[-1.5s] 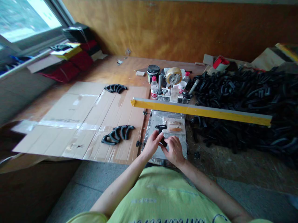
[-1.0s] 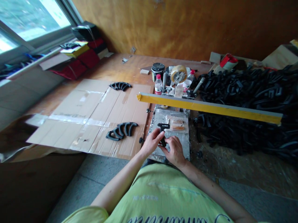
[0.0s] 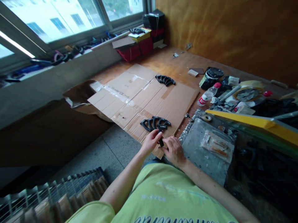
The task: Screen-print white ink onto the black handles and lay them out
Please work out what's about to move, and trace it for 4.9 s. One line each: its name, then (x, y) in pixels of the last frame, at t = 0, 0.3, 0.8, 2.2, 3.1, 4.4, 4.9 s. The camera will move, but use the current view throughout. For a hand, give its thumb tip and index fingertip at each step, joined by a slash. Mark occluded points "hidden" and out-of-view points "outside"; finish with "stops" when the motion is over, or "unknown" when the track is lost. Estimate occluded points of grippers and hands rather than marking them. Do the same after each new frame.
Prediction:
black plastic handle: (161, 136) (137, 131) (139, 128) (138, 126) (139, 116) (153, 84) (153, 84)
nested row of black handles: (155, 123) (155, 123) (154, 123) (153, 123) (150, 118) (162, 87) (162, 87)
left hand: (162, 132)/(162, 133) (138, 129)/(138, 131) (140, 128)/(139, 133) (148, 127)/(147, 126) (154, 128)/(150, 121) (159, 107)/(156, 103) (161, 129)/(157, 126)
right hand: (160, 147)/(162, 140) (163, 133)/(162, 130) (154, 127)/(158, 126) (156, 128)/(158, 127) (155, 134)/(154, 131) (163, 143)/(162, 140) (242, 176)/(243, 170)

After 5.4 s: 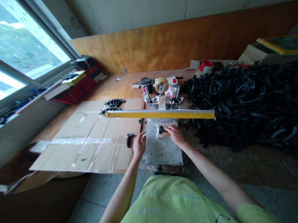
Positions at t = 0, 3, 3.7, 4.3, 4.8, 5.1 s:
red tape dispenser: (206, 66) (225, 112) (202, 151) (191, 147) (210, 146) (209, 145)
left hand: (145, 137)/(145, 133) (178, 127)/(175, 128) unknown
right hand: (169, 132)/(164, 130) (226, 113)/(214, 104) (215, 160)/(190, 139) (200, 157)/(180, 137) (219, 153)/(197, 136) (216, 151)/(199, 135)

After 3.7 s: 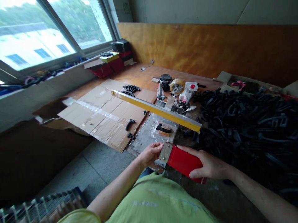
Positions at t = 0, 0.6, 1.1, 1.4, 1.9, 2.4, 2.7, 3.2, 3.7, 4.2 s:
red tape dispenser: (183, 162) (172, 152) (192, 160) (192, 160) (197, 170) (196, 172) (203, 179) (213, 190) (226, 190) (226, 190)
strip of clear tape: hidden hidden (153, 139) (156, 137) (164, 143) (162, 140) (177, 159) (168, 146) (168, 143) (161, 133)
right hand: (191, 177)/(179, 147) (177, 165)/(170, 140) (198, 172)/(187, 147) (197, 170)/(189, 147) (198, 173)/(196, 156) (199, 176)/(198, 159) (204, 183)/(206, 170) (206, 194)/(207, 183) (192, 151)/(178, 140) (180, 134)/(175, 134)

